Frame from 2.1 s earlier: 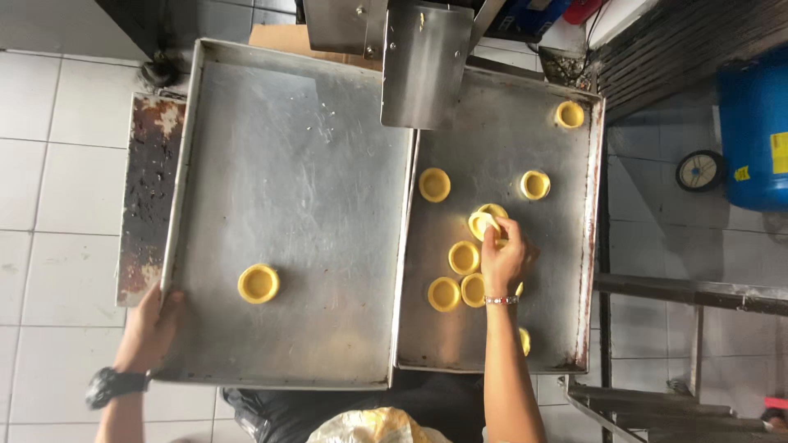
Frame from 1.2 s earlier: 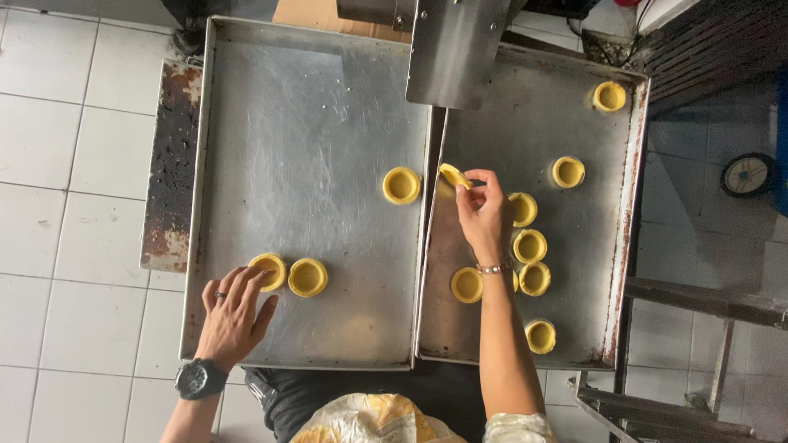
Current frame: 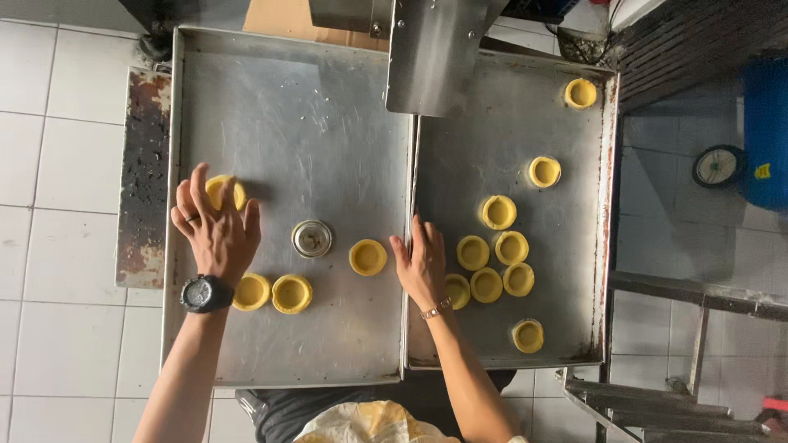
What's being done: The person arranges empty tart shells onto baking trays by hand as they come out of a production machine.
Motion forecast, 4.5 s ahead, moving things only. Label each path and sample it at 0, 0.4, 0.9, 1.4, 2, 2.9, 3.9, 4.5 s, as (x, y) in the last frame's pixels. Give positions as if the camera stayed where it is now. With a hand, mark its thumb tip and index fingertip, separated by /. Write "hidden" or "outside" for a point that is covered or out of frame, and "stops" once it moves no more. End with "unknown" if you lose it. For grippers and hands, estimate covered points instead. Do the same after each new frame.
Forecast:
yellow tart shell: (224, 193) (211, 196) (285, 198) (241, 203) (342, 63) (347, 68) stops
yellow tart shell: (367, 256) (367, 256) (367, 213) (289, 197) (375, 66) stops
yellow tart shell: hidden hidden hidden (378, 159) (378, 159) (265, 117) (310, 61) (310, 61)
yellow tart shell: hidden hidden hidden hidden (344, 250) (221, 105) (272, 56) (272, 56)
yellow tart shell: hidden hidden hidden hidden hidden (310, 174) (239, 220) (184, 94)
yellow tart shell: hidden hidden hidden hidden hidden (490, 206) (297, 234) (225, 89)
small round metal tart mold: (311, 237) (311, 237) (305, 244) (451, 185) hidden hidden hidden hidden
left hand: (252, 200)/(239, 181) (245, 214)/(233, 190) (309, 255)/(301, 225) (284, 241)/(268, 206) (378, 95)/(380, 66) (291, 142)/(266, 110) (270, 271)/(260, 235) (256, 127)/(231, 89)
right hand: (392, 234)/(413, 216) (372, 258)/(398, 222) (367, 215)/(378, 202) (438, 195)/(467, 184) (449, 182)/(461, 171) (493, 207)/(516, 195) (448, 193)/(469, 183) (340, 271)/(356, 241)

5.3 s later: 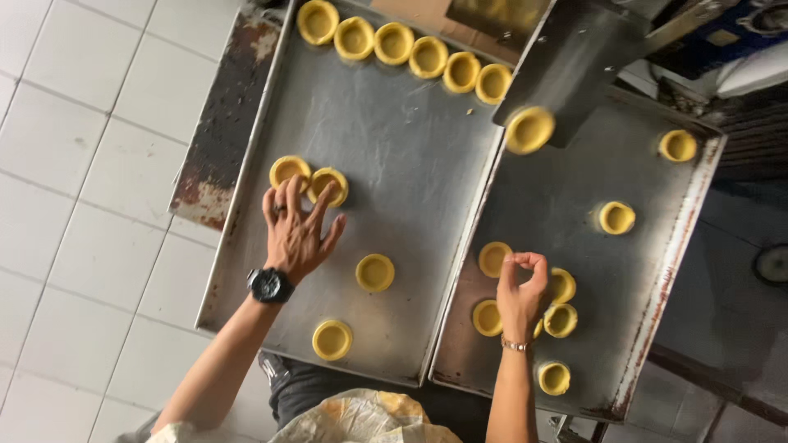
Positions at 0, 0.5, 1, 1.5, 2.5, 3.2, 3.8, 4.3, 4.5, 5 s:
yellow tart shell: (289, 174) (455, 102) (449, 106) stops
yellow tart shell: (327, 187) (488, 115) (482, 119) stops
yellow tart shell: (374, 272) (374, 272) (337, 257) (373, 195) (383, 83) (383, 83) (383, 83) (383, 83) (383, 83) (384, 74)
yellow tart shell: hidden (513, 230) (458, 252) (393, 230) (415, 102) stops
yellow tart shell: hidden (499, 273) (418, 265) (418, 265) (330, 243) (331, 236) (282, 202) (309, 115) (299, 69) (304, 55)
yellow tart shell: hidden hidden hidden hidden hidden (337, 230) (343, 185) (345, 133) (341, 75) (343, 64)
yellow tart shell: hidden hidden hidden (422, 323) (365, 347) stops
yellow tart shell: hidden hidden hidden hidden (548, 319) (373, 305) stops
yellow tart shell: hidden hidden hidden hidden hidden hidden (499, 223) (499, 223) (494, 220) (438, 140)
yellow tart shell: hidden hidden hidden hidden hidden (492, 221) (323, 283) stops
yellow tart shell: hidden hidden hidden hidden hidden (525, 203) (518, 248) (437, 272) (345, 262) (345, 262)
left hand: (344, 219)/(335, 190) (486, 146)/(490, 124) (334, 295)/(339, 271) (389, 245)/(398, 221) (320, 277)/(320, 249) (316, 227)/(310, 217) (290, 205)/(273, 187) (352, 156)/(337, 126) (352, 111)/(334, 71) (399, 113)/(399, 88)
right hand: (505, 258)/(518, 260) (504, 268)/(517, 264) (486, 270)/(495, 260) (479, 325)/(490, 305) (552, 322)/(563, 322) (497, 228)/(528, 224) (520, 224)/(532, 227) (485, 266)/(494, 255) (501, 217)/(520, 212) (516, 204)/(532, 201)

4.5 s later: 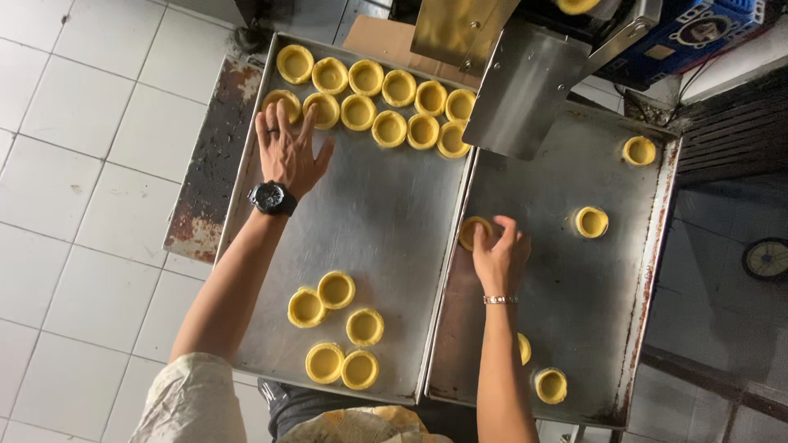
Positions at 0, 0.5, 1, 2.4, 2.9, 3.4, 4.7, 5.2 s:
yellow tart shell: (358, 369) (358, 369) (358, 369) (358, 369) (358, 369) (358, 369) (358, 369) (365, 340)
yellow tart shell: (475, 233) (417, 160) stops
yellow tart shell: (307, 308) (307, 308) (307, 308) (348, 147) stops
yellow tart shell: (336, 289) (336, 289) (336, 289) (383, 156) stops
yellow tart shell: hidden (492, 212) (476, 241) (371, 187) (290, 251) (294, 248) (282, 127) (282, 127)
yellow tart shell: hidden hidden hidden (498, 236) (372, 273) (344, 255) (318, 135) (318, 135)
yellow tart shell: hidden hidden hidden hidden (489, 279) (465, 279) (297, 266) (309, 253)
yellow tart shell: hidden hidden hidden hidden hidden hidden (415, 286) (346, 244)
yellow tart shell: hidden hidden hidden hidden hidden hidden (329, 316) (401, 323)
left hand: (333, 141)/(313, 106) (376, 140)/(374, 117) (405, 153)/(399, 125) (391, 186)/(386, 163) (333, 285)/(317, 253) (334, 285)/(328, 253) (317, 316)/(317, 285) (352, 280)/(347, 248)
right hand: (482, 229)/(499, 223) (493, 215)/(508, 211) (487, 230)/(496, 234) (500, 232)/(514, 224) (501, 257)/(513, 254) (474, 289)/(483, 284) (428, 286)/(441, 276) (369, 354)/(379, 333)

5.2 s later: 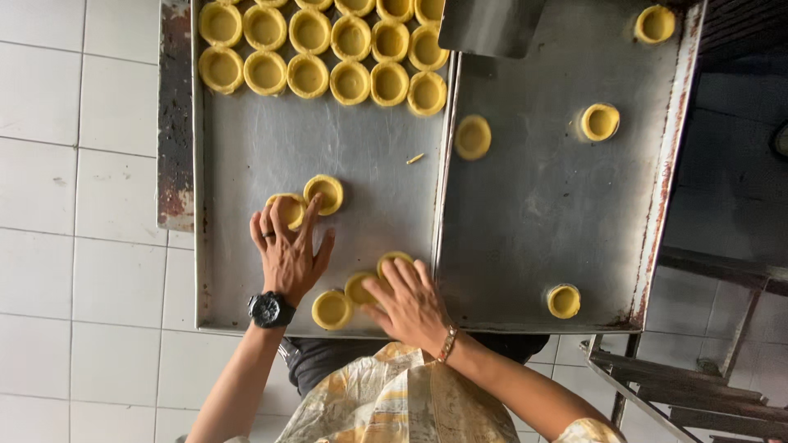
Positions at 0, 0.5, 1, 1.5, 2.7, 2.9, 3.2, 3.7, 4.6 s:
yellow tart shell: (331, 309) (331, 309) (258, 229) (235, 207) (221, 116) stops
yellow tart shell: (362, 289) (383, 126) stops
yellow tart shell: (286, 210) (301, 120) stops
yellow tart shell: (323, 194) (343, 126) stops
yellow tart shell: (394, 267) (422, 133) stops
yellow tart shell: hidden (482, 200) (362, 247) (283, 209) (262, 117) stops
yellow tart shell: (563, 300) (563, 300) (563, 300) (411, 270) (362, 186) (367, 184) (365, 183) (345, 174) (343, 176)
yellow tart shell: hidden hidden hidden (476, 219) (395, 203) (398, 203) (396, 202) (382, 194) (376, 194)
yellow tart shell: (600, 122) (600, 122) (600, 122) (600, 122) (582, 111) (583, 102) (585, 99) (561, 98) (445, 201)
left hand: (332, 231)/(320, 199) (359, 165)/(349, 131) (311, 270)/(290, 240) (287, 236)/(274, 205) (393, 246)/(400, 212) (399, 243)/(408, 212) (398, 240)/(407, 210) (401, 217)/(396, 191) (443, 183)/(439, 181)
right hand: (361, 304)/(370, 281) (475, 190)/(488, 173) (510, 257)/(512, 240) (465, 269)/(480, 243) (590, 105)/(602, 91) (593, 91)/(590, 82) (592, 83)/(589, 77) (563, 101)/(563, 78) (496, 114)/(486, 106)

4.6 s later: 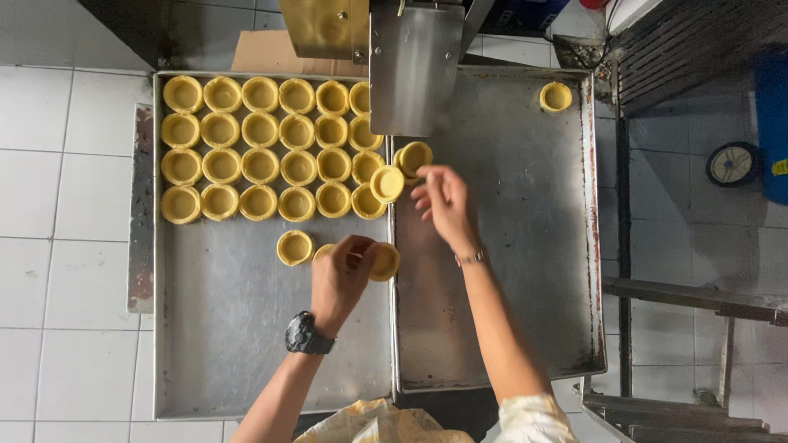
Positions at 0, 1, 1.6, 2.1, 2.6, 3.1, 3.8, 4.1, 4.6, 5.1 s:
yellow tart shell: (387, 183) (272, 250) (247, 250) (243, 244) (243, 244) (243, 244) (243, 244) (243, 244) (243, 244) (250, 238)
yellow tart shell: hidden hidden (414, 216) (388, 258) (326, 288) (324, 303) (325, 232) stops
yellow tart shell: hidden hidden hidden hidden (331, 343) (337, 340) (361, 233) stops
yellow tart shell: hidden hidden hidden hidden (412, 229) (422, 258) (356, 328) (366, 324) (238, 281) (285, 248)
yellow tart shell: hidden (494, 277) (494, 277) (494, 277) (494, 277) (494, 277) (485, 283) (467, 244) (529, 161) (529, 161)
yellow tart shell: hidden hidden hidden hidden hidden hidden (428, 237) (428, 237) (433, 241) (277, 339)
left hand: (380, 245)/(378, 242) (260, 252)/(239, 239) (278, 273)/(259, 252) (287, 276)/(275, 261) (332, 316)/(337, 314) (335, 370)/(339, 341) (358, 261)/(357, 237) (361, 338)/(366, 323) (268, 319)/(245, 287) (292, 282)/(284, 260)
right hand: (426, 177)/(419, 170) (423, 250)/(436, 228) (407, 264)/(411, 257) (399, 257)/(408, 247) (336, 291)/(334, 278) (428, 260)/(441, 252) (483, 283)/(503, 277) (478, 237)/(491, 233) (437, 246)/(447, 238) (375, 238)/(373, 234)

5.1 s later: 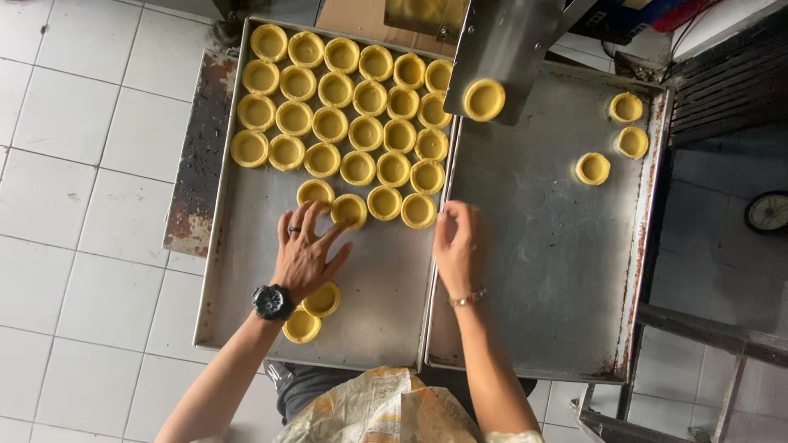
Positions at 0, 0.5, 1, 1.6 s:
yellow tart shell: (302, 274) (302, 274) (309, 266) (259, 229)
yellow tart shell: (321, 298) (321, 298) (321, 298) (294, 247)
yellow tart shell: hidden (471, 159) (483, 164) (430, 242)
left hand: (351, 244)/(345, 221) (354, 239)/(351, 208) (298, 297)/(294, 283) (294, 295)/(284, 255)
right hand: (435, 216)/(434, 212) (379, 233)/(395, 208) (496, 174)/(508, 175) (460, 228)/(468, 219)

